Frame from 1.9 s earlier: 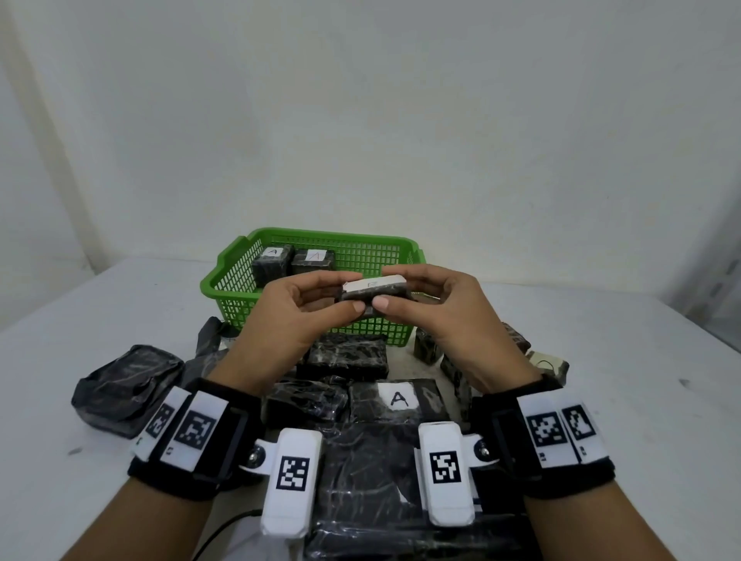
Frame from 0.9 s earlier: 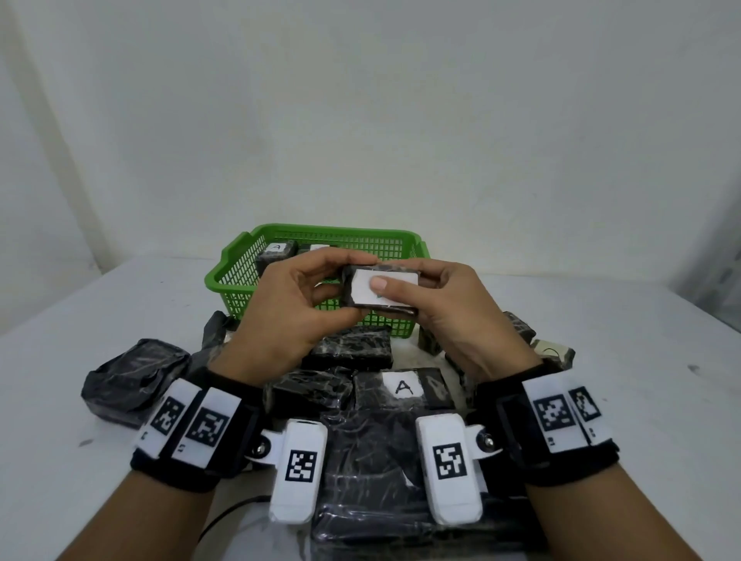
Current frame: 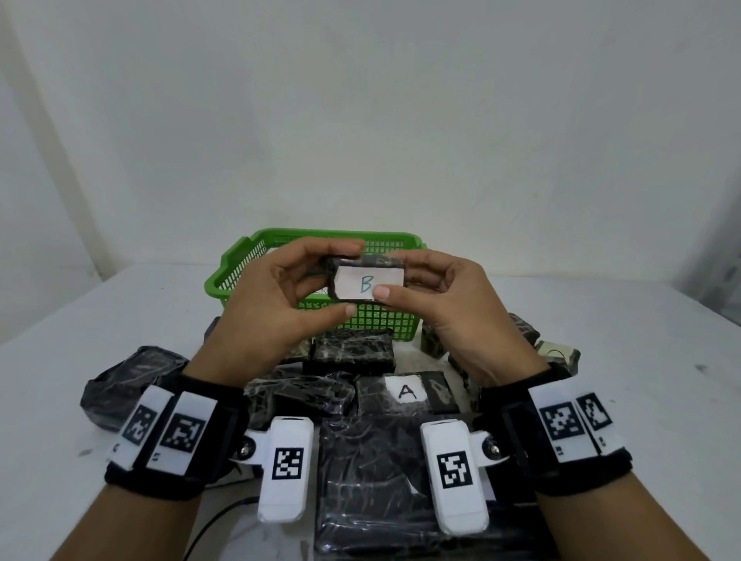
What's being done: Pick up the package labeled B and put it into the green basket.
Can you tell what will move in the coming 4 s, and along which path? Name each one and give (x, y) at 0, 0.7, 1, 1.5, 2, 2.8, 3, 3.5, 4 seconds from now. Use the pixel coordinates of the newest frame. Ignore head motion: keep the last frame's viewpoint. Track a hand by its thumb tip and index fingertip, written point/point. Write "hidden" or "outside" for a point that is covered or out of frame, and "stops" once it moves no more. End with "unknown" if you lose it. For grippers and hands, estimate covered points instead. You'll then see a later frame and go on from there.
small black package labeled B: (366, 280) (365, 283) (371, 288) (362, 280) (369, 292) (349, 278) (357, 284) (353, 289) (367, 283)
left hand: (355, 314)/(353, 253) (349, 311)/(349, 268) (352, 316)/(356, 272) (350, 314)/(350, 254) (354, 317)/(357, 273) (354, 307)/(348, 263) (358, 312)/(351, 272) (359, 309)/(355, 268) (354, 295)/(354, 247)
right hand: (379, 294)/(386, 260) (388, 286)/(380, 269) (378, 289)/(378, 274) (384, 297)/(387, 260) (380, 292)/(379, 275) (383, 272)/(381, 241) (382, 276)/(362, 272) (366, 302)/(365, 274) (372, 315)/(378, 246)

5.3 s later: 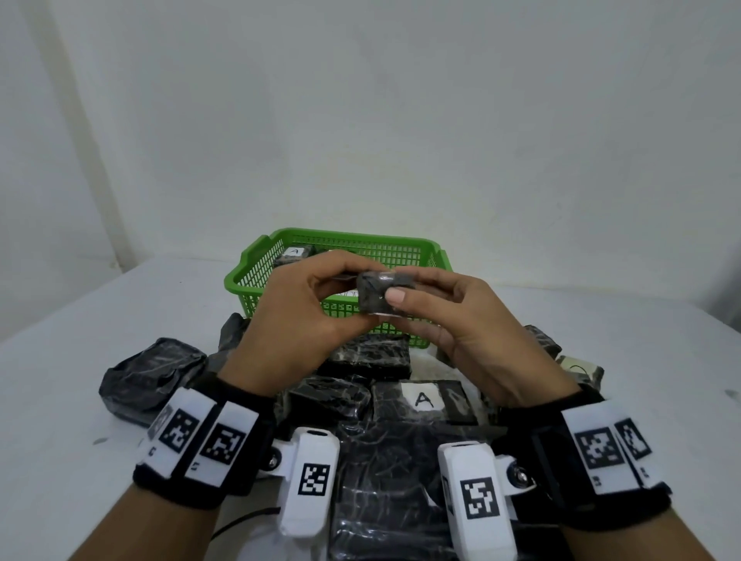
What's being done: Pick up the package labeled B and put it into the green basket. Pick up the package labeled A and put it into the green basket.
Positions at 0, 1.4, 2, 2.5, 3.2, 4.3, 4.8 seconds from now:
small black package labeled B: (384, 293) (316, 246) (279, 279) (281, 283) hidden hidden (254, 273)
small black package labeled A: (232, 331) (232, 331) (232, 331) (232, 331) (232, 331) (211, 301) (272, 235)
left hand: (386, 321)/(389, 275) (273, 222)/(259, 221) (258, 266)/(261, 265) (258, 265)/(261, 267) (217, 282)/(214, 295) (196, 309)/(212, 282) (264, 252)/(267, 202)
right hand: (391, 300)/(391, 278) (326, 236)/(334, 243) (297, 279)/(299, 274) (294, 276)/(302, 279) (226, 296)/(243, 290) (222, 298)/(231, 282) (299, 260)/(309, 218)

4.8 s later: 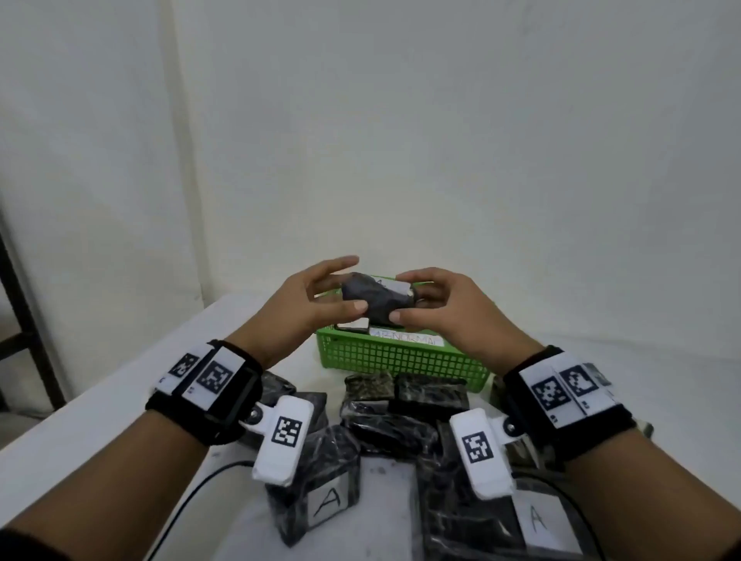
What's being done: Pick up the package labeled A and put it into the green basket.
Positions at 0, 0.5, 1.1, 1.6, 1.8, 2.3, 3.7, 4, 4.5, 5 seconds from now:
small black package labeled A: (377, 300) (476, 322) (482, 330) (482, 341) (484, 347) (480, 350) (483, 357) (487, 362) (483, 360) (486, 346)
left hand: (366, 310)/(363, 267) (451, 324)/(438, 304) (459, 338)/(445, 308) (454, 357)/(452, 312) (454, 369)/(456, 318) (453, 351)/(453, 331) (453, 362)/(452, 324) (462, 376)/(460, 330) (453, 353)/(455, 332) (447, 364)/(446, 331)
right hand: (391, 317)/(396, 282) (470, 326)/(471, 305) (481, 342)/(484, 314) (481, 355)/(485, 317) (490, 342)/(473, 332) (487, 352)/(488, 338) (478, 368)/(481, 327) (483, 353)/(472, 342) (483, 353)/(480, 334) (503, 340)/(474, 328)

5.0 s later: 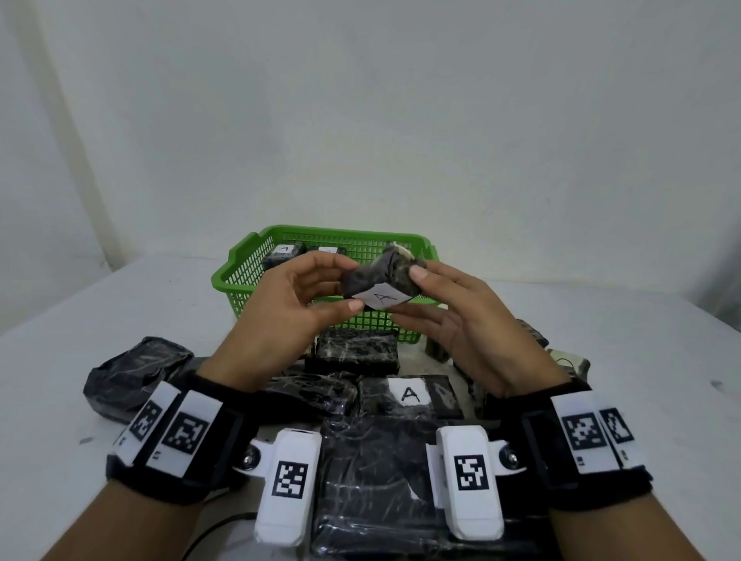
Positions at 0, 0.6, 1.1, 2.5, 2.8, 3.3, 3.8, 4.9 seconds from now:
small black package labeled A: (383, 280) (390, 290) (379, 296) (379, 288) (376, 286) (383, 320) (349, 252) (276, 291)
left hand: (360, 310)/(357, 272) (382, 317)/(376, 269) (377, 308)/(368, 269) (382, 312)/(367, 253) (371, 311)/(365, 253) (367, 341)/(382, 268) (235, 237)/(258, 218) (242, 266)/(237, 258)
right hand: (419, 276)/(394, 268) (390, 297)/(394, 274) (382, 314)/(391, 269) (385, 308)/(388, 264) (390, 314)/(390, 262) (406, 287)/(385, 282) (365, 239)/(363, 243) (284, 282)/(294, 290)

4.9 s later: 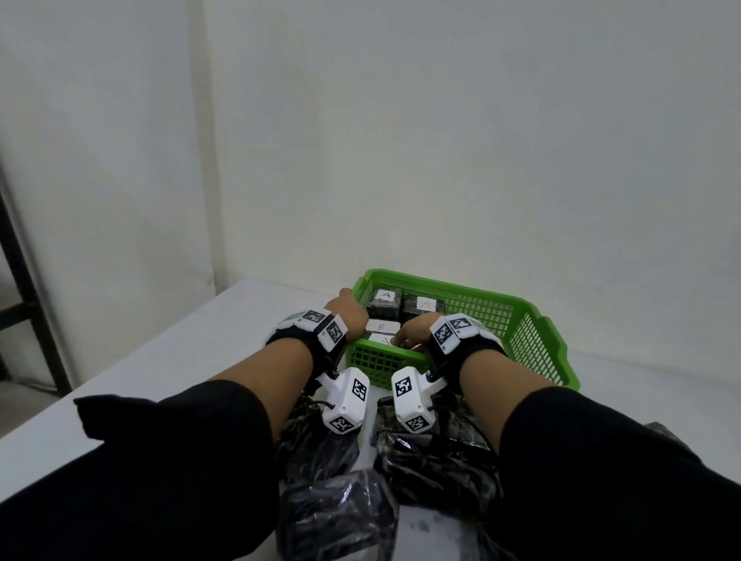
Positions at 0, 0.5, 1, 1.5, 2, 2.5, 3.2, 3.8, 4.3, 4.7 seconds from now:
thick plastic-wrapped black package labeled A: (337, 517) (337, 517) (337, 517) (336, 537) (348, 450) (490, 370) (524, 376) (530, 385) (532, 378) (531, 387)
left hand: (354, 312)/(346, 301) (358, 308)/(343, 319) (332, 383)/(340, 346) (345, 557)/(316, 489) (350, 446)/(350, 403) (484, 360)/(481, 349) (540, 381)/(512, 365) (547, 395)/(521, 371) (532, 419)/(519, 353) (551, 402)/(529, 364)
right hand: (391, 334)/(396, 340) (407, 315)/(412, 324) (375, 369)/(363, 329) (356, 522)/(336, 447) (388, 463)/(379, 412) (522, 375)/(521, 348) (568, 393)/(567, 361) (568, 418)/(560, 367) (574, 412)/(553, 366) (561, 409)/(557, 371)

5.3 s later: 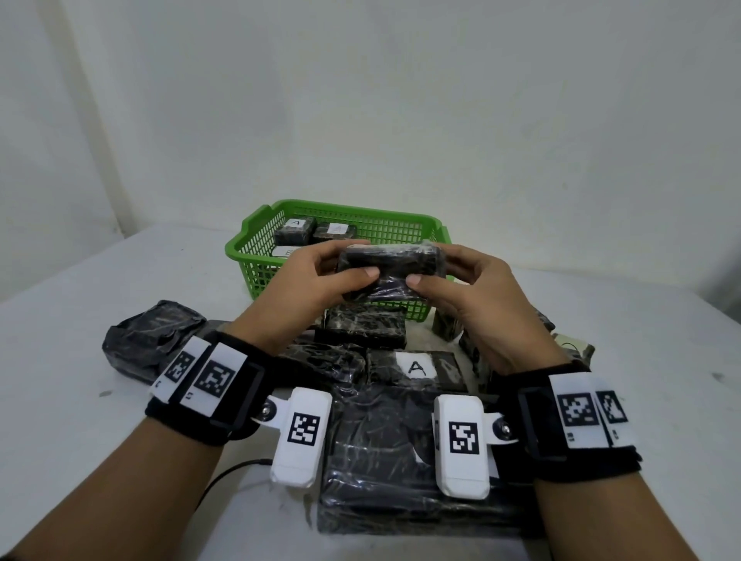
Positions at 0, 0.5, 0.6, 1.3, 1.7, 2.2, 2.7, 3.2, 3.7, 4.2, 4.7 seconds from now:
left hand: (379, 274)/(373, 247) (370, 288)/(367, 233) (373, 296)/(371, 234) (386, 267)/(372, 249) (366, 292)/(364, 245) (381, 285)/(378, 245) (386, 296)/(370, 243) (383, 264)/(371, 217) (388, 297)/(370, 226) (373, 277)/(366, 226) (381, 317)/(370, 224)
right hand: (407, 278)/(417, 246) (402, 289)/(410, 252) (407, 277)/(403, 260) (407, 276)/(422, 246) (406, 281)/(414, 245) (400, 279)/(415, 242) (398, 289)/(420, 230) (408, 285)/(415, 229) (397, 268)/(401, 251) (389, 289)/(403, 248) (403, 259)/(399, 252)

